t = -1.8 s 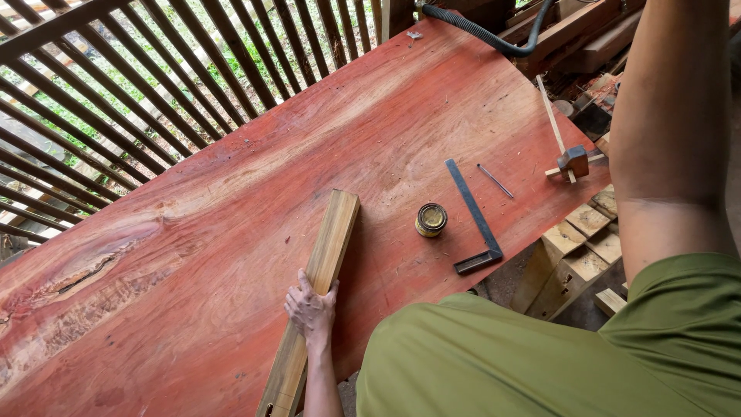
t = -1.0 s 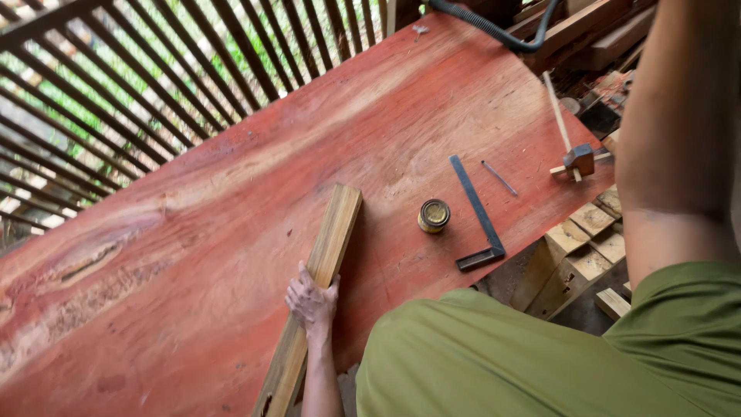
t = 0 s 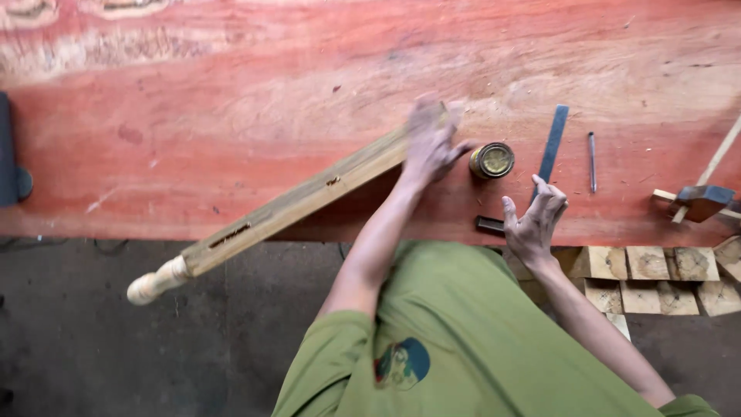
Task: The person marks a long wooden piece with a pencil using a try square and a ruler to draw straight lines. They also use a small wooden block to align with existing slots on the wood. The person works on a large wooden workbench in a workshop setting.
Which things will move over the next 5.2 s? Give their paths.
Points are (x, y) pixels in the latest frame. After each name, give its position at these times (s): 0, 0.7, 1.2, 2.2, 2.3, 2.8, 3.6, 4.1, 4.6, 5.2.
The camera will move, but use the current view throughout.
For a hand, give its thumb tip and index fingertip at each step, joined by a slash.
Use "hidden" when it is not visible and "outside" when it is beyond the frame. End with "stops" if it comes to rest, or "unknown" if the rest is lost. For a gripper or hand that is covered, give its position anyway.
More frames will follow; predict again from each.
dark metal try square: (544, 174) (544, 174) (537, 183) (281, 175) (280, 185) (284, 188) (283, 188) stops
slim gray pencil: (593, 161) (593, 161) (593, 161) (588, 155) (579, 160) (502, 160) (364, 161) (357, 156) (326, 152) (354, 163)
left hand: (472, 142)/(454, 107) (333, 212)/(288, 181) (408, 189)/(375, 146) (284, 188)/(282, 180) (281, 189)/(281, 174) (288, 190)/(290, 173) (292, 188)/(289, 176) stops
right hand: (504, 199)/(533, 177) (524, 203)/(549, 193) (527, 194)/(547, 188) (576, 164)/(591, 162) (583, 166)/(586, 167) (419, 151)/(416, 160) (357, 159)/(351, 150) (347, 157)/(343, 152) (313, 168)/(333, 140) (349, 160)/(344, 153)

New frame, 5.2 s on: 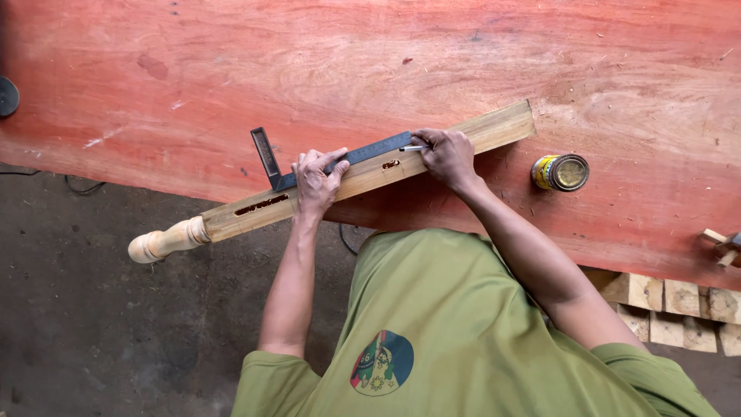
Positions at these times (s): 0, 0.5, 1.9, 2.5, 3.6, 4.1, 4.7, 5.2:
dark metal try square: (336, 162) (336, 163) (334, 161) (333, 161) (411, 165) (420, 175) stops
slim gray pencil: (420, 147) (419, 147) (434, 164) (433, 163) hidden hidden (484, 197) (450, 166)
left hand: (348, 162)/(346, 150) (348, 162)/(347, 150) (346, 162)/(345, 150) (346, 161)/(344, 150) (384, 140)/(380, 128) (394, 146)/(392, 131) stops
right hand: (418, 142)/(413, 134) (417, 141)/(414, 134) (421, 151)/(424, 154) (421, 150)/(425, 155) (426, 202)/(426, 220) (435, 214)/(439, 201) (482, 195)/(466, 194) (449, 172)/(444, 155)

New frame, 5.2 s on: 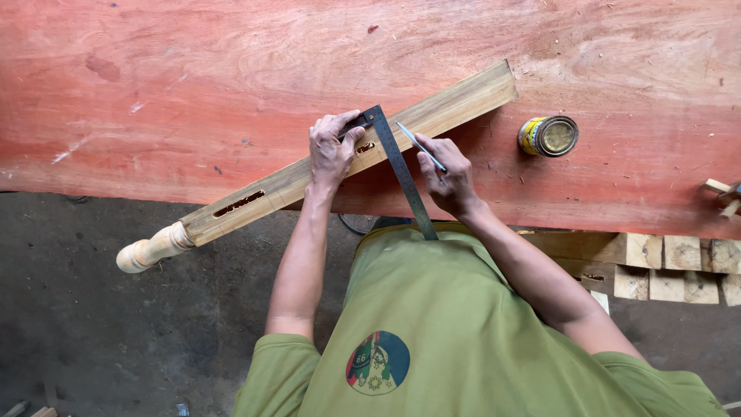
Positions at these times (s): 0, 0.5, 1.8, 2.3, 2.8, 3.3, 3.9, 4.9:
long wooden table leg with slots and a turned end: (322, 169) (322, 169) (322, 169) (322, 169) (322, 169) (312, 168) (297, 143) (297, 143)
dark metal try square: (396, 160) (395, 160) (395, 160) (395, 160) (383, 161) (605, 128) (432, 144) (409, 92)
slim gray pencil: (421, 147) (408, 138) (409, 143) (408, 142) hidden hidden hidden hidden
left hand: (364, 127)/(359, 113) (364, 127)/(359, 113) (364, 128)/(359, 113) (364, 127)/(359, 114) (338, 148)/(323, 133) (365, 175)/(330, 133) (354, 101)/(378, 110) (354, 98)/(339, 100)
right hand: (422, 153)/(415, 135) (407, 144)/(400, 126) (407, 150)/(401, 135) (406, 146)/(398, 133) (420, 197)/(418, 171) (580, 189)/(566, 191) (477, 156)/(479, 145) (502, 37)/(502, 28)

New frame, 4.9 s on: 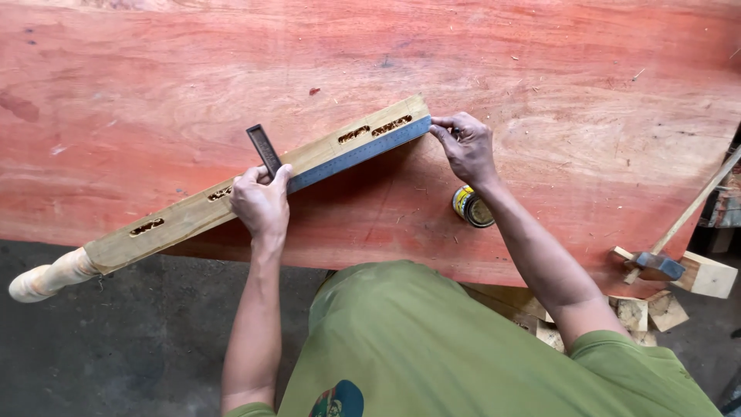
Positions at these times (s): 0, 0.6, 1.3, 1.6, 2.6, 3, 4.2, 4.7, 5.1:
dark metal try square: (345, 161) (347, 160) (347, 159) (344, 161) (342, 160) (342, 160) (315, 224) (303, 199) (345, 181)
slim gray pencil: hidden hidden (454, 138) (400, 169) (379, 175) (379, 175) (369, 270) (337, 256) (365, 198)
left hand: (289, 166)/(273, 167) (288, 166)/(271, 169) (285, 166)/(270, 170) (286, 166)/(271, 171) (287, 165)/(271, 172) (287, 165)/(270, 172) (286, 199)/(266, 201) (294, 168)/(288, 172) (302, 143)/(282, 127)
right hand: (430, 124)/(430, 117) (441, 127)/(432, 122) (444, 126)/(434, 114) (418, 138)/(388, 155) (354, 173)/(352, 172) (354, 173)/(352, 172) (356, 241)/(354, 226) (334, 243)/(337, 230) (355, 200)/(353, 208)

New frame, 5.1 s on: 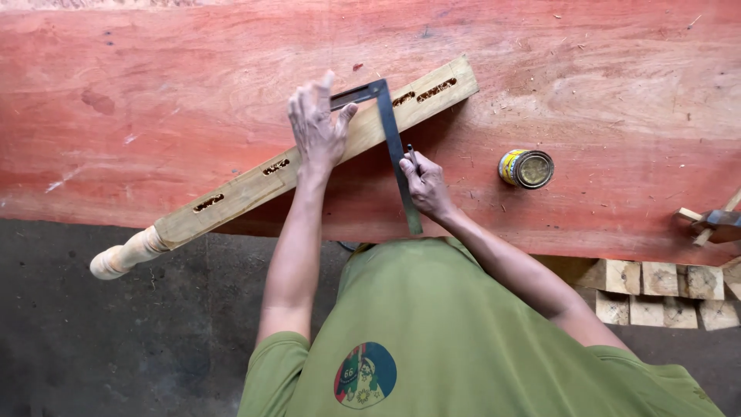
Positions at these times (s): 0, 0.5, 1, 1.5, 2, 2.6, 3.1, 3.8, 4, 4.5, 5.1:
long wooden table leg with slots and a turned end: (292, 170) (292, 170) (292, 170) (292, 170) (292, 170) (292, 170) (292, 170) (330, 195) (329, 188) (336, 184) (336, 184)
dark metal try square: (394, 139) (388, 148) (390, 142) (388, 143) (389, 142) (388, 141) (412, 117) (470, 140) (443, 132) (403, 132) (403, 117)
slim gray pencil: (412, 158) (419, 170) (438, 161) (423, 151) (417, 150) (415, 151) (449, 168) (487, 188) (469, 173) (455, 148) (436, 114)
left hand: (353, 99)/(333, 88) (350, 107)/(345, 97) (353, 107)/(344, 95) (352, 108)/(343, 95) (352, 108)/(344, 95) (352, 108)/(344, 96) (362, 161)/(317, 100) (370, 171)/(355, 142) (365, 158)/(352, 130) (369, 117)/(366, 100) (375, 110)/(372, 94)
right hand: (403, 159)/(400, 169) (406, 172)/(404, 173) (435, 163)/(424, 165) (418, 153)/(414, 143) (413, 150)/(408, 145) (411, 146)/(404, 146) (423, 145)/(414, 153) (478, 176)/(465, 186) (458, 164)/(447, 175) (428, 152)/(421, 155) (436, 118)/(435, 109)

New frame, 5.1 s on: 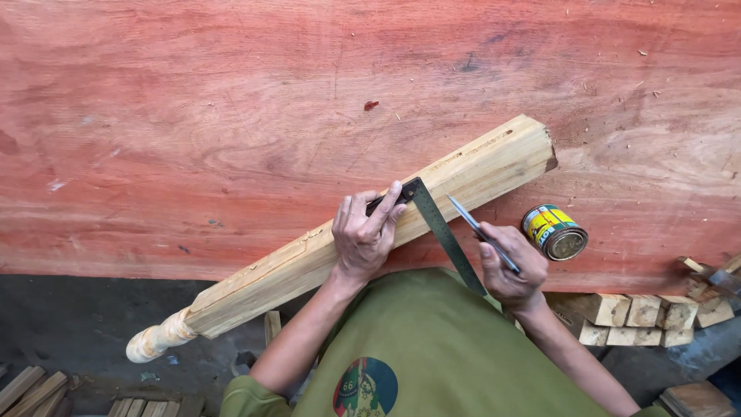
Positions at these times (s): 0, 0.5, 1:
slim gray pencil: (483, 234) (468, 227) (467, 225)
right hand: (482, 241)/(482, 226) (468, 233)/(465, 220) (467, 234)/(464, 220)

